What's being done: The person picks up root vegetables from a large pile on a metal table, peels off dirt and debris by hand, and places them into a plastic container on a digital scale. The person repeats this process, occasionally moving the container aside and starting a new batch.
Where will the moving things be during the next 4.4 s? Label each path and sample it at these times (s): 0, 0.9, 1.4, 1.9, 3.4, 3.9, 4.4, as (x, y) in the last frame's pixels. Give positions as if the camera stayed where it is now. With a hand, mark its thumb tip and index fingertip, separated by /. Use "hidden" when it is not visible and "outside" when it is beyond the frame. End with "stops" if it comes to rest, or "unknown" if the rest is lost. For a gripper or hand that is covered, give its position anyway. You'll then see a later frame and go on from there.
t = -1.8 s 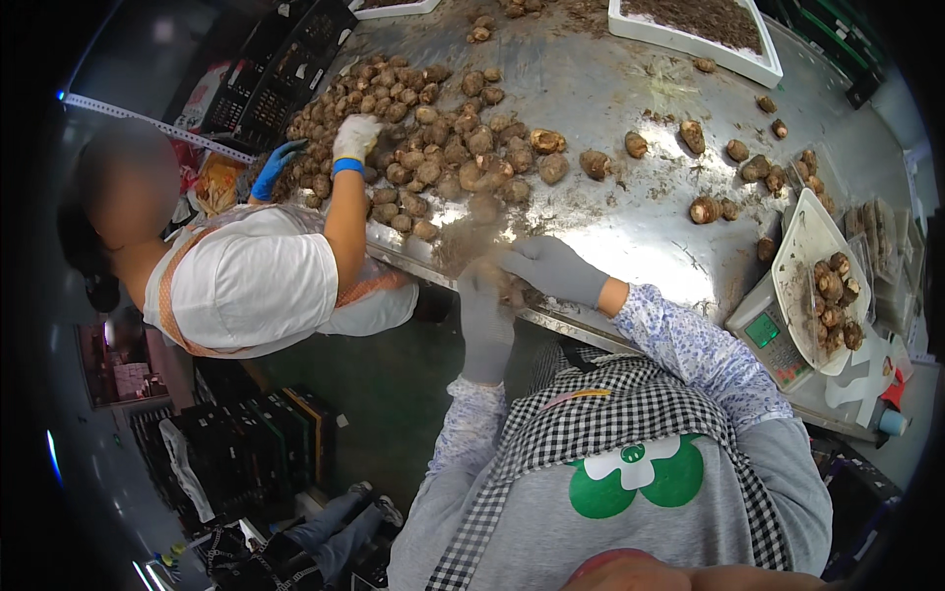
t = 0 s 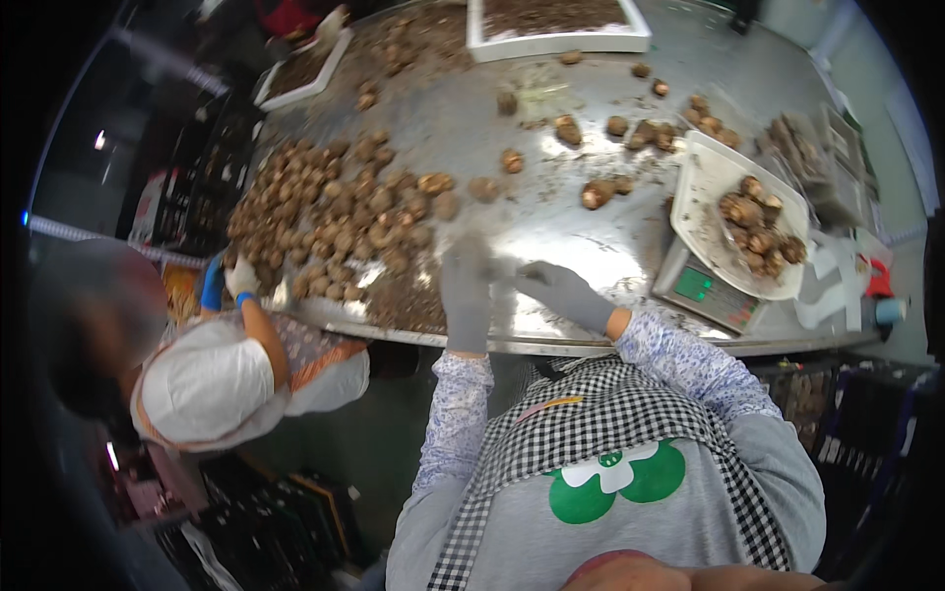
clear clamshell box of taro: (756, 229) (756, 229) (756, 229) (755, 225) (748, 229) (747, 238) (816, 372)
left hand: (470, 252)/(476, 241) (695, 202)/(694, 183) (743, 252)/(759, 240) (755, 274)/(768, 261) (697, 200)/(690, 193) (676, 209)/(680, 205) (771, 405)/(775, 391)
right hand: (519, 282)/(520, 268) (814, 305)/(809, 291) (805, 246)/(800, 234) (798, 215)/(794, 203) (761, 291)/(744, 295) (767, 277)/(755, 280) (818, 404)/(821, 368)

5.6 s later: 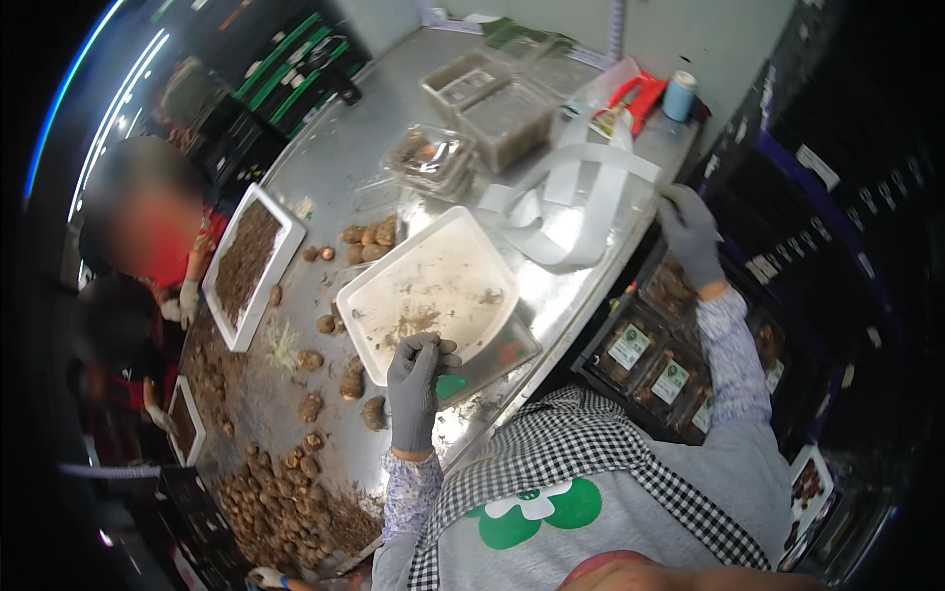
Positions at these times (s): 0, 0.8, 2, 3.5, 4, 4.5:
left hand: (429, 347)/(434, 340) (363, 398)/(371, 392) (372, 406)/(377, 399) (375, 397)/(379, 393) (368, 408)/(373, 401) (367, 402)/(372, 396)
right hand: (664, 203)/(664, 193) (477, 120)/(486, 119) (490, 118)/(494, 118) (511, 86)/(504, 85) (489, 96)/(486, 91) (453, 54)/(458, 45)

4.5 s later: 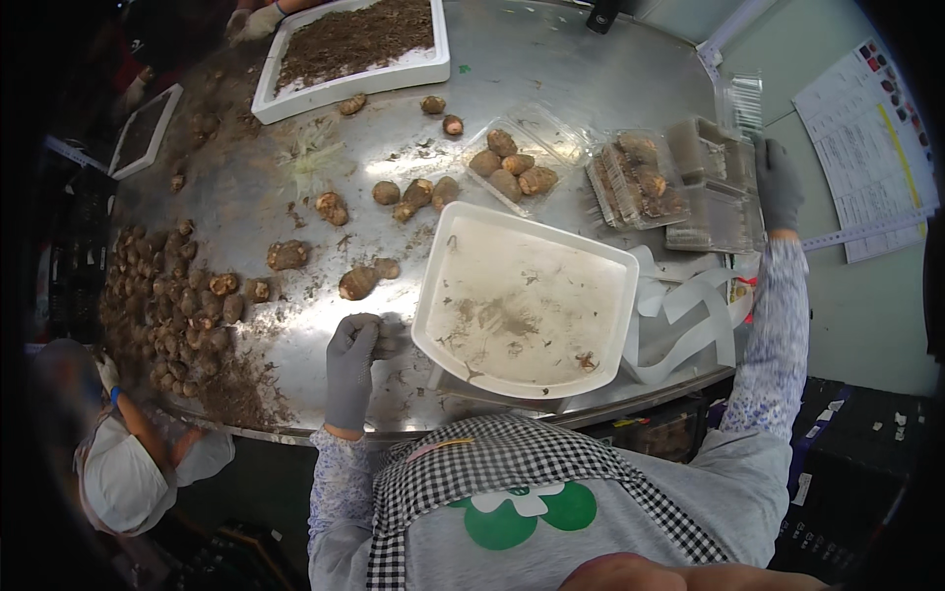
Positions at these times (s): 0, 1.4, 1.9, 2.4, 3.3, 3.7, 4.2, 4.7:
clear hinged plastic container: (746, 115) (555, 297) stops
round taro root: (387, 192) (393, 186) (368, 272) (372, 372) (348, 422) (353, 416) (354, 400) (363, 238)
left hand: (372, 325)/(380, 321) (400, 196)/(401, 174) (370, 298)/(384, 253) (380, 386)/(369, 333) (369, 424)/(342, 387) (354, 418)/(331, 396) (358, 413)/(351, 372) (374, 253)/(362, 220)
right hand: (752, 149)/(758, 145) (577, 405)/(563, 385) (532, 393)/(522, 372) (441, 414)/(443, 390) (364, 420)/(360, 404) (369, 410)/(368, 384) (368, 412)/(359, 386) (388, 383)/(385, 386)

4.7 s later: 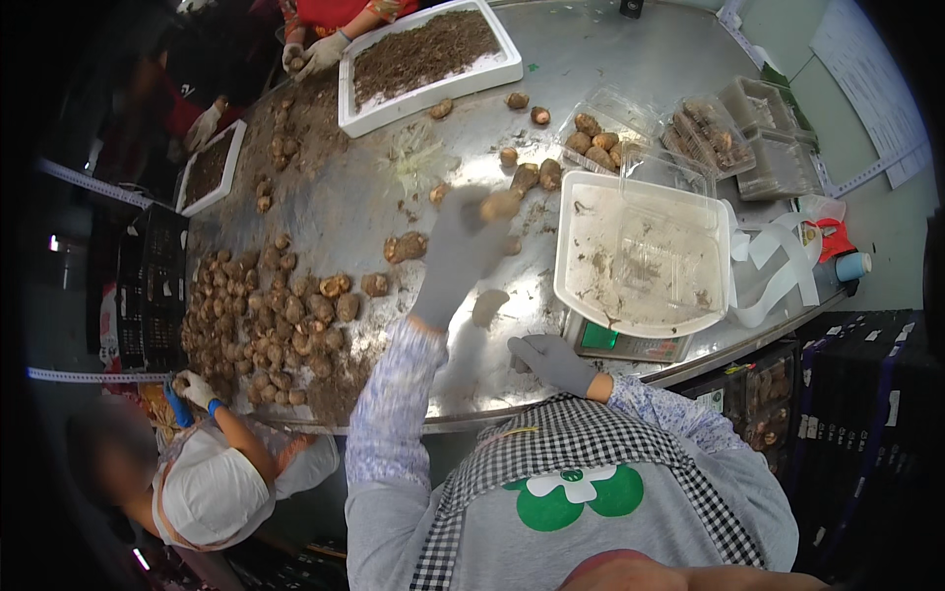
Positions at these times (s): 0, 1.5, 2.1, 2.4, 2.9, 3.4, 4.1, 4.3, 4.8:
round taro root: (499, 205) hidden (470, 269) (664, 258) (690, 299) stops
large ridged taro root: (482, 261) (482, 261) (482, 261) (482, 261) (482, 261) (490, 276) (612, 279) (613, 279) (650, 291)
left hand: (508, 219)/(488, 196) (505, 157)/(500, 147) (450, 239)/(493, 234) (679, 267)/(676, 237) (491, 264)/(486, 236) (466, 261)/(501, 256) (610, 309)/(602, 248) (613, 311)/(600, 245) (630, 310)/(648, 262)
right hand: (517, 358)/(513, 362) (493, 356)/(487, 358) (507, 345)/(495, 347) (515, 382)/(508, 361) (504, 357)/(497, 360) (514, 339)/(506, 343) (515, 353)/(507, 337) (513, 354)/(505, 337) (524, 372)/(517, 354)

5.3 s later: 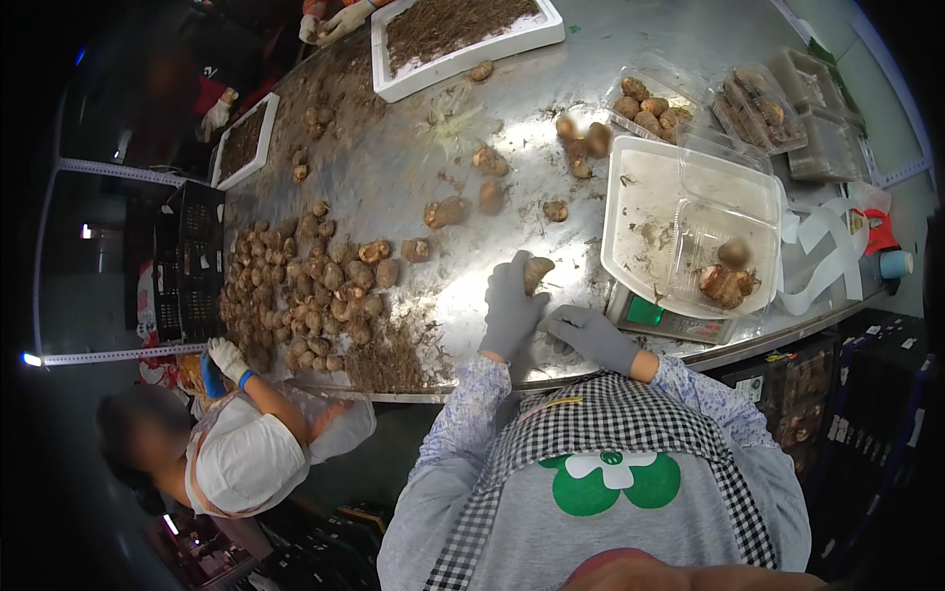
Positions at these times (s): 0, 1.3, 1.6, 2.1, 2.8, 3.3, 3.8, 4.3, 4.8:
long curved taro root: (536, 272) (541, 294) (546, 311) (534, 314) (531, 314) (531, 323) (543, 330) (717, 245) (697, 259)
oblong taro root: (446, 213) (446, 213) (446, 213) (446, 213) (446, 213) (446, 213) (446, 213) (446, 213) (464, 229)
left hand: (545, 293)/(524, 258) (526, 296)/(547, 298) (531, 317)/(553, 316) (528, 339)/(520, 318) (517, 337)/(513, 313) (521, 347)/(503, 321) (533, 342)/(525, 321) (512, 312)/(499, 290) (476, 240)/(456, 212)
right hand: (551, 325)/(544, 332) (588, 305)/(578, 318) (587, 313)/(576, 317) (567, 319)/(568, 319) (556, 322)/(550, 316) (562, 317)/(548, 308) (552, 352)/(547, 316) (705, 271)/(728, 245) (584, 320)/(579, 307)

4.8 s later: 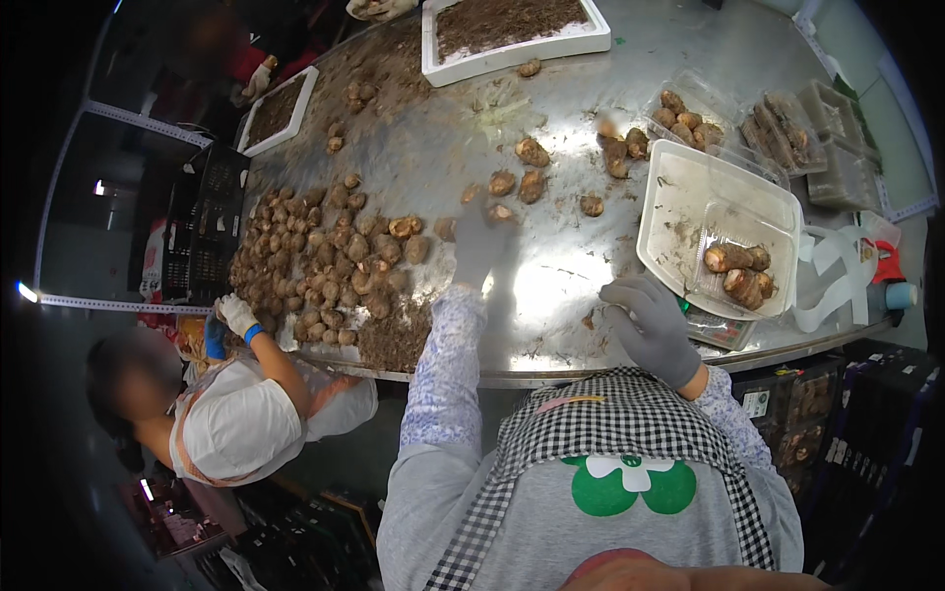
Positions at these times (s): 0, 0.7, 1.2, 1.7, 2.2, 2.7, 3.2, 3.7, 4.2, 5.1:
oblong taro root: (498, 214) (571, 304) (558, 297) (560, 307) (561, 317) (563, 317) (567, 323) (565, 322) (608, 289) (761, 247)
plump taro root: (446, 228) (446, 228) (446, 228) (446, 228) (446, 228) (446, 228) (446, 228) (446, 228) (446, 228) (473, 225)
left hand: (509, 225)/(491, 197) (552, 290)/(580, 283) (543, 302)/(553, 280) (558, 324)/(551, 286) (569, 340)/(544, 290) (570, 337)/(545, 288) (571, 348)/(543, 294) (575, 343)/(542, 290) (619, 324)/(601, 262) (490, 244)/(474, 213)
right hand: (616, 306)/(614, 292) (578, 297)/(584, 284) (565, 310)/(573, 322) (581, 301)/(580, 287) (587, 296)/(586, 300) (577, 301)/(576, 296) (576, 301)/(583, 298) (585, 294)/(586, 292) (581, 317)/(580, 313) (563, 313)/(556, 305)

